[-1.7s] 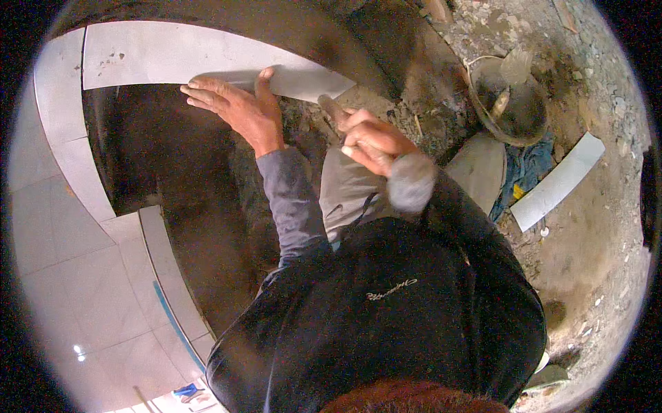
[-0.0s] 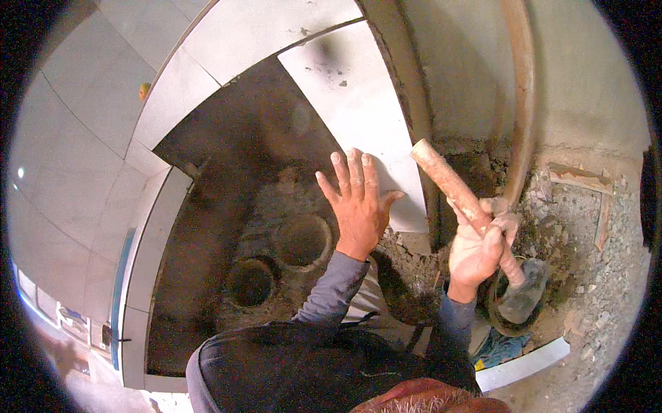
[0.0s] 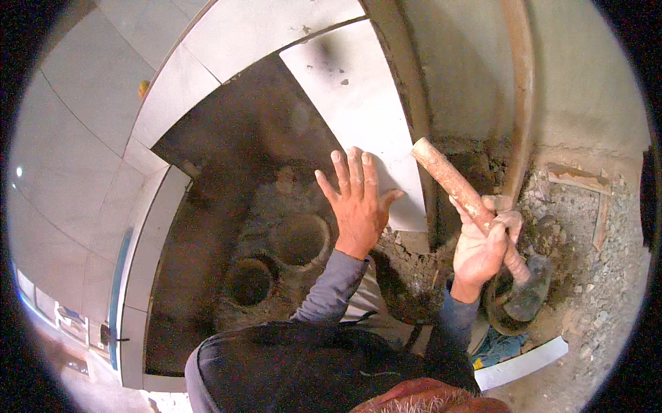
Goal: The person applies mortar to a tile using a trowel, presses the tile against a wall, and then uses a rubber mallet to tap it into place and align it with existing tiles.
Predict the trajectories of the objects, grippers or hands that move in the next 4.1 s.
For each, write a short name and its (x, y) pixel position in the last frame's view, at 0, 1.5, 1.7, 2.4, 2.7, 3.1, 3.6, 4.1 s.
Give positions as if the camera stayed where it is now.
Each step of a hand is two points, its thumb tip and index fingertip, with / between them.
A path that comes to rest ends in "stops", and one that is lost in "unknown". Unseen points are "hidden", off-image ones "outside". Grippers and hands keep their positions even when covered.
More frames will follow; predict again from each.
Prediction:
rubber mallet with wooden handle: (486, 221) (423, 241) (424, 244) (427, 237) (423, 238) (421, 295) (405, 289) (460, 279)
left hand: (399, 193)/(364, 154) (408, 185)/(366, 143) (404, 186)/(364, 146) (396, 215)/(379, 186) (406, 211)/(395, 177) (408, 209)/(396, 174) (404, 210)/(391, 174) (403, 204)/(402, 172)
right hand: (504, 234)/(501, 222) (414, 228)/(410, 224) (413, 230)/(407, 228) (409, 230)/(412, 226) (412, 227)/(420, 225) (424, 279)/(419, 280) (404, 269)/(398, 276) (465, 273)/(457, 267)

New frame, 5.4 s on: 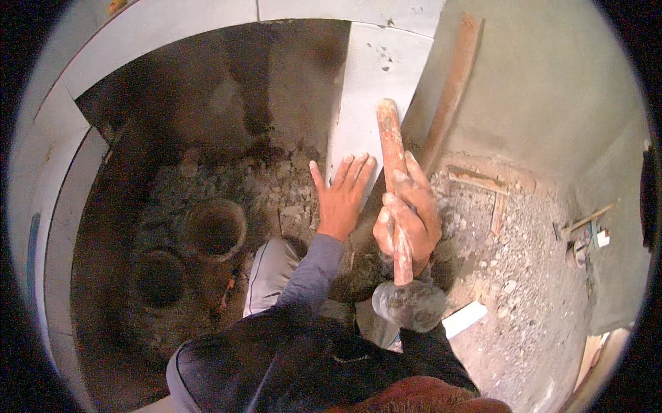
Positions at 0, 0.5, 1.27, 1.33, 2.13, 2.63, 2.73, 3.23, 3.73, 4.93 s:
rubber mallet with wooden handle: (399, 215) (407, 229) (400, 216) (400, 218) (391, 206) (398, 231) (392, 208) (405, 243) (399, 239) (352, 282)
left hand: (355, 185)/(368, 161) (354, 185)/(365, 161) (357, 189)/(369, 165) (353, 188)/(363, 165) (367, 188)/(365, 165) (347, 185)/(350, 164) (372, 191)/(370, 167) (356, 187)/(359, 162) (363, 190)/(358, 168) (338, 188)/(338, 152)
right hand: (379, 214)/(394, 200) (379, 224)/(397, 215) (378, 207)/(387, 194) (372, 213)/(385, 198) (364, 190)/(371, 175) (366, 219)/(375, 196) (363, 192)/(370, 174) (371, 225)/(382, 217) (372, 228)/(382, 219) (341, 268)/(348, 260)

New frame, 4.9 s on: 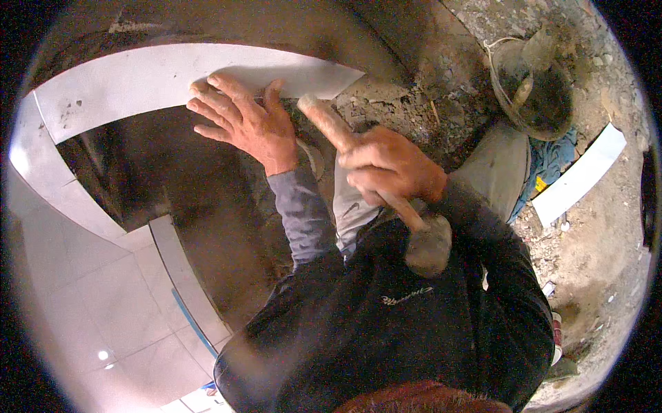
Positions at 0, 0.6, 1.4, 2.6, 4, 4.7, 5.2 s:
rubber mallet with wooden handle: (379, 182) (379, 173) (359, 160) (381, 174) (237, 211) (230, 218) (222, 205)
left hand: (281, 79)/(211, 74) (279, 82)/(211, 78) (285, 81)/(217, 80) (267, 86)/(211, 77) (262, 85)/(230, 72) (268, 88)/(231, 70) (262, 83)/(225, 67)
right hand: (358, 167)/(351, 157) (355, 180)/(355, 171) (350, 176)/(341, 166) (365, 177)/(362, 170) (225, 210)/(208, 214) (215, 213)/(191, 220) (213, 202)/(186, 210)

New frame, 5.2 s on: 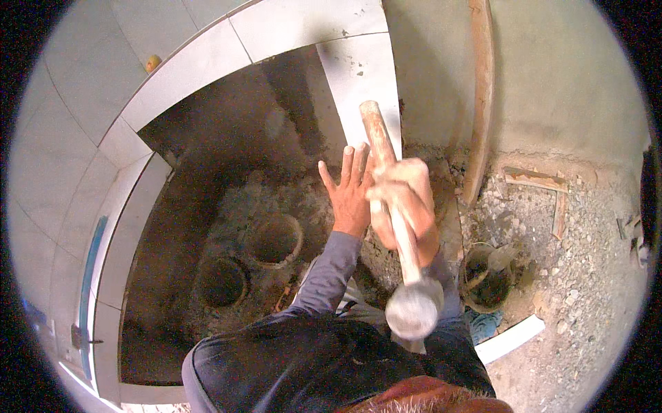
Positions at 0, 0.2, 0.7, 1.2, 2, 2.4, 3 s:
rubber mallet with wooden handle: (397, 215) (394, 213) (396, 232) (403, 273) (382, 271) (410, 288) (424, 260)
left hand: (373, 179)/(372, 152) (374, 181)/(370, 153) (369, 177)/(365, 151) (375, 181)/(365, 146) (377, 188)/(361, 146) (376, 190)/(357, 149) (376, 195)/(364, 152)
right hand: (372, 209)/(375, 198) (374, 197)/(376, 186) (377, 217)/(381, 211) (387, 263)/(392, 260) (374, 261)/(378, 255) (398, 275)/(401, 273) (410, 277)/(414, 277)

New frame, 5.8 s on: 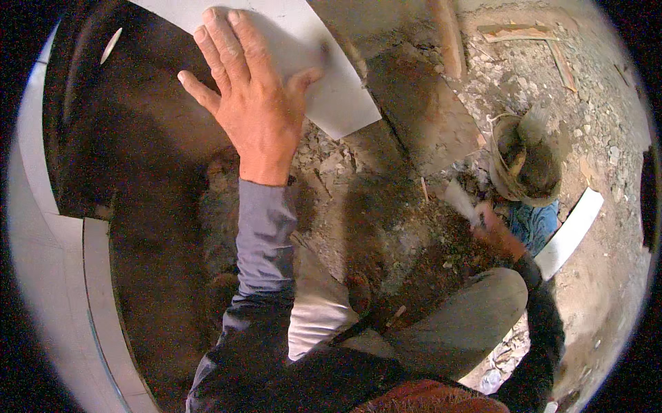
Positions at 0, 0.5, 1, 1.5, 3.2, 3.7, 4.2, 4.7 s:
small metal scraper trowel: (465, 206) (400, 112) (351, 52) hidden (298, 205) (361, 182) (415, 162) (392, 140)
left hand: (322, 69)/(245, 6) (320, 74)/(245, 11) (321, 91)/(252, 31) (336, 100)/(276, 38) unknown
right hand: (479, 220)/(473, 211) (401, 107)/(396, 123) (343, 25)/(344, 48) unknown

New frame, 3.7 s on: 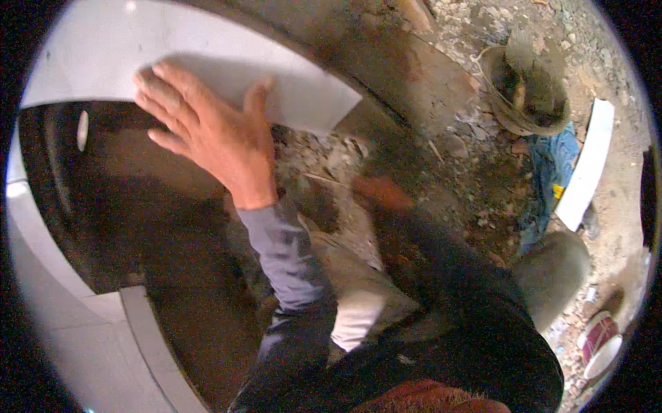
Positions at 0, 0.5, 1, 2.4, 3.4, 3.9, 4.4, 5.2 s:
rubber mallet with wooden handle: (590, 220) hidden hidden hidden hidden (582, 248) (580, 238) hidden
small metal scraper trowel: (357, 153) (405, 115) (366, 97) (463, 57) (460, 125) hidden hidden hidden
left hand: (266, 84)/(158, 64) (255, 93)/(144, 74) (252, 97)/(146, 71) (282, 82)/(186, 58) unknown
right hand: (353, 197)/(353, 191) (405, 130)/(402, 130) (375, 116)/(377, 110) (422, 77)/(423, 56) (452, 150)/(459, 141) (594, 226)/(596, 220) (565, 226)/(573, 224) unknown

